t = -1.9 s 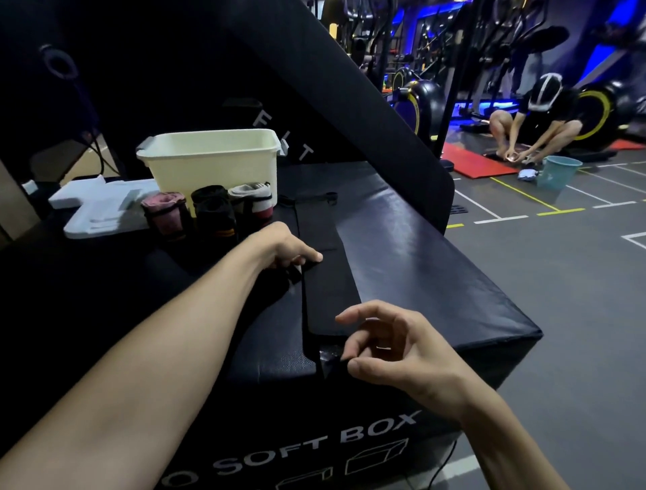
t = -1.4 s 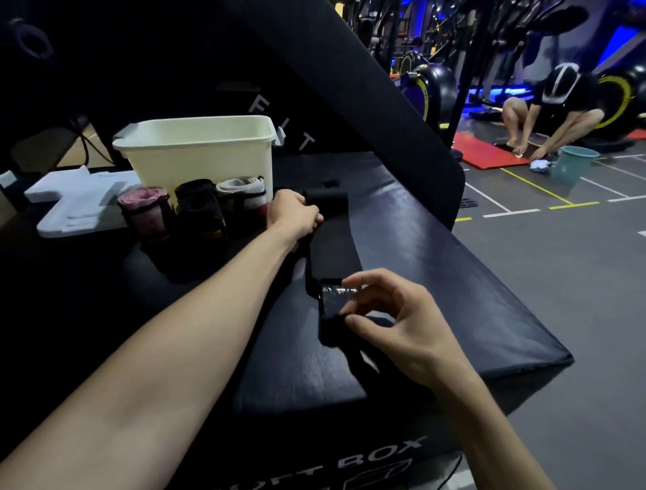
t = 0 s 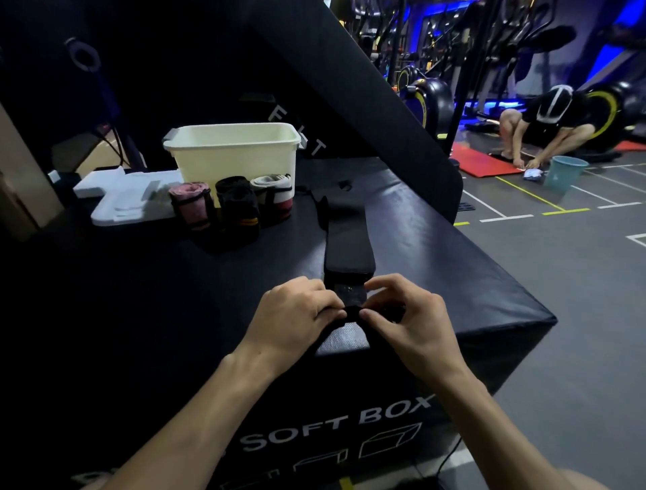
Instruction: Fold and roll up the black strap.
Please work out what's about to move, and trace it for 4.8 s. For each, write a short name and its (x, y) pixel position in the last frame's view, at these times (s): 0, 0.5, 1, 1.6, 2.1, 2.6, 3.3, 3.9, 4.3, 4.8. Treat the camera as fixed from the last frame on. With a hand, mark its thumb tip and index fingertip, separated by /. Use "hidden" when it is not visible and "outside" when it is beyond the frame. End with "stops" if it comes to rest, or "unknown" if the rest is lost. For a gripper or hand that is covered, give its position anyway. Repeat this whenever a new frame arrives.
left hand: (346, 308)/(341, 309) (349, 311)/(348, 311) (355, 316)/(352, 310) (355, 309)/(352, 308) (352, 298)/(348, 307) (357, 304)/(350, 297) (354, 299)/(345, 293) (358, 297)/(349, 295) (359, 301)/(349, 294) (357, 284)/(348, 295)
right hand: (362, 314)/(367, 291) (365, 315)/(365, 304) (363, 324)/(361, 317) (357, 320)/(361, 316) (355, 307)/(355, 305) (356, 299)/(358, 302) (354, 298)/(354, 300) (357, 295)/(368, 296) (355, 295)/(368, 295) (362, 300)/(363, 296)

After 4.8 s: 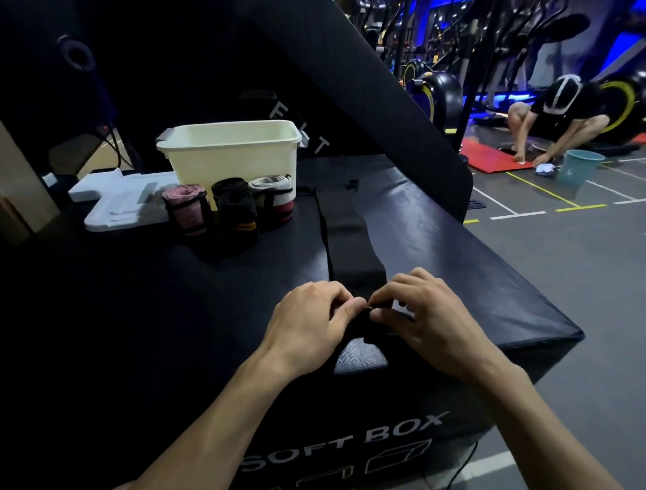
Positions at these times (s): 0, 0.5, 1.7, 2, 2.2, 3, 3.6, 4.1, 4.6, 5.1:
black wrist wrap strap: (353, 253) (350, 250) (350, 251) (352, 249) (357, 286) (356, 269) (353, 265) stops
left hand: (362, 297)/(351, 308) (362, 310)/(357, 304) (357, 297)/(381, 282) (365, 284)/(375, 267) (369, 262)/(369, 240) (370, 236)/(370, 235) (364, 232)/(365, 220) (350, 257)/(318, 265) (352, 281)/(327, 291) (342, 278)/(324, 291)
right hand: (367, 315)/(368, 309) (366, 303)/(364, 305) (362, 320)/(358, 306) (365, 324)/(359, 307) (367, 326)/(361, 308) (363, 316)/(364, 310) (360, 293)/(358, 306) (359, 296)/(357, 307) (362, 313)/(358, 311) (363, 306)/(358, 310)

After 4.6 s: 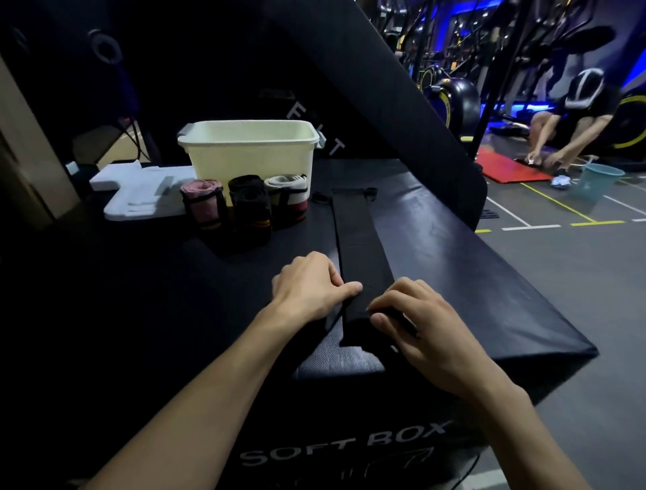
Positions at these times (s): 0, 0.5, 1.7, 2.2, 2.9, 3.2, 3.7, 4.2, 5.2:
black wrist wrap strap: (364, 268) (364, 268) (361, 252) (362, 266) (358, 256) (360, 256) (358, 258) (359, 265) (359, 275)
left hand: (363, 283)/(337, 291) (353, 279)/(335, 291) (358, 277)/(373, 277) (354, 278)/(369, 267) (353, 273)/(368, 263) (352, 273)/(367, 262) (355, 279)/(365, 270) (352, 293)/(362, 283) (381, 263)/(392, 263)
right hand: (373, 315)/(368, 313) (374, 308)/(368, 312) (366, 317)/(359, 293) (366, 325)/(360, 312) (360, 307)/(355, 304) (364, 327)/(357, 294) (363, 324)/(348, 290) (358, 319)/(356, 307) (355, 290)/(361, 295)

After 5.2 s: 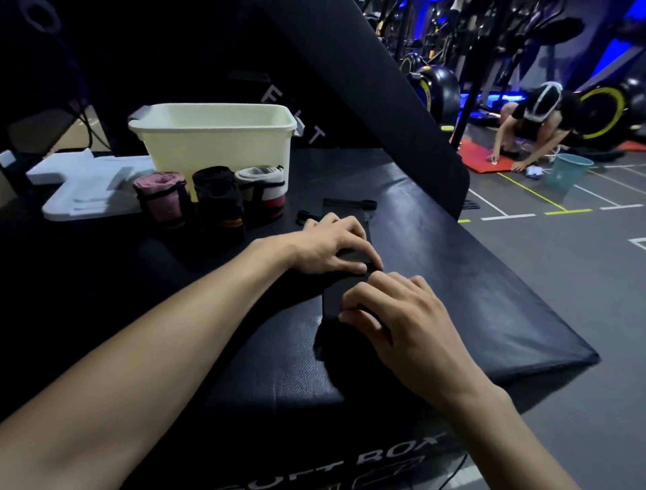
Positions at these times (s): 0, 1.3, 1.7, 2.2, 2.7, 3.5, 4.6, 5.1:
black wrist wrap strap: (345, 283) (350, 298) (346, 289) (345, 275) (345, 271) (344, 264) stops
left hand: (370, 267)/(381, 265) (380, 276)/(382, 265) (384, 258)/(379, 254) (353, 240)/(339, 210) (351, 236)/(339, 206) (349, 227)/(328, 218) (356, 243)/(338, 230) (356, 239)/(341, 223)
right hand: (343, 305)/(349, 309) (348, 316)/(345, 300) (349, 309)/(345, 303) (347, 306)/(340, 302) (350, 284)/(340, 293) (345, 283)/(351, 288) (346, 285)/(339, 278) (348, 268)/(343, 262)

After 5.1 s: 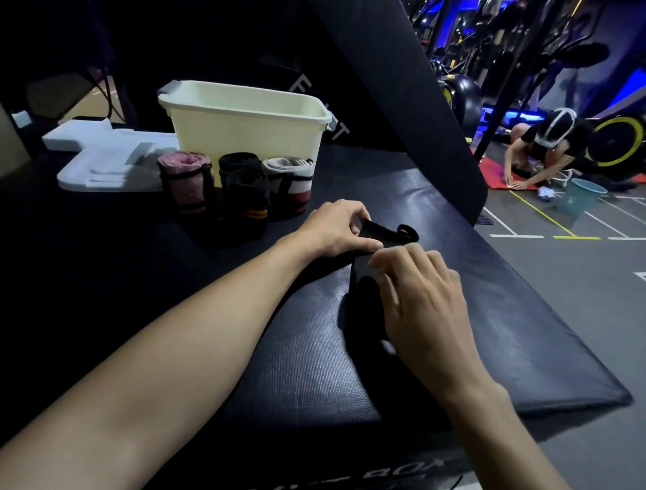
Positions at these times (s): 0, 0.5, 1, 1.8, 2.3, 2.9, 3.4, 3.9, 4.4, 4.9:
black wrist wrap strap: (367, 273) (374, 271) (377, 263) (439, 258) (441, 274) (462, 275) (454, 276) (450, 284) (448, 278) (464, 280)
left hand: (383, 245)/(368, 227) (381, 244)/(366, 221) (379, 238)/(374, 221) (428, 242)/(432, 217) (456, 259)/(445, 239) (455, 281)/(446, 260) (444, 271)/(451, 248) (470, 263)/(455, 248) (458, 257)/(461, 239) (476, 262)/(470, 241)
right hand: (382, 276)/(376, 269) (362, 309)/(375, 248) (362, 283)/(371, 240) (480, 238)/(427, 234) (473, 251)/(436, 244) (450, 295)/(447, 256) (449, 294)/(460, 255) (481, 279)/(446, 254) (473, 269)/(453, 254) (486, 264)/(442, 249)

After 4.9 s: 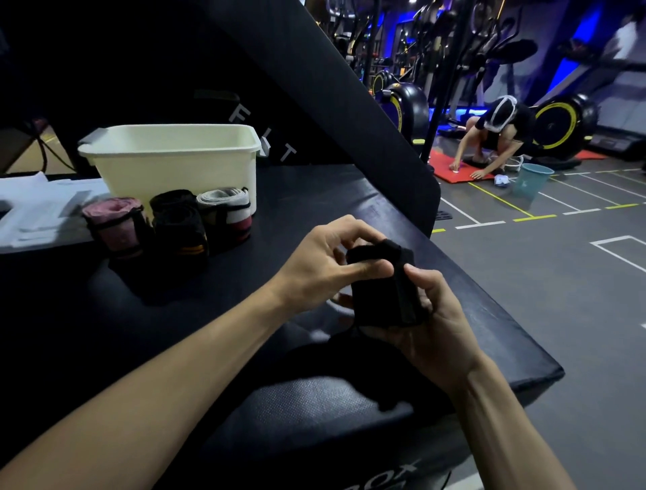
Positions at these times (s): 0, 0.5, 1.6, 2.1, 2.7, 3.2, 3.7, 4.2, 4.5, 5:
black wrist wrap strap: (384, 288) (396, 287) (389, 277) (393, 270) (387, 275) (372, 273) (364, 258) (365, 280) (360, 280) (372, 264)
left hand: (390, 269)/(385, 249) (373, 286)/(384, 255) (347, 211)/(348, 218) (363, 235)/(360, 251) (369, 247)/(373, 248) (360, 216)/(369, 231) (340, 213)/(346, 227) (364, 252)/(356, 264) (352, 259)/(377, 268) (349, 257)/(339, 271)
right hand: (402, 269)/(359, 262) (403, 263)/(348, 266) (386, 258)/(388, 259) (401, 252)/(369, 246) (406, 244)/(348, 256) (400, 239)/(362, 250) (338, 280)/(384, 235) (361, 308)/(373, 251) (360, 305)/(369, 257) (386, 275)/(372, 252)

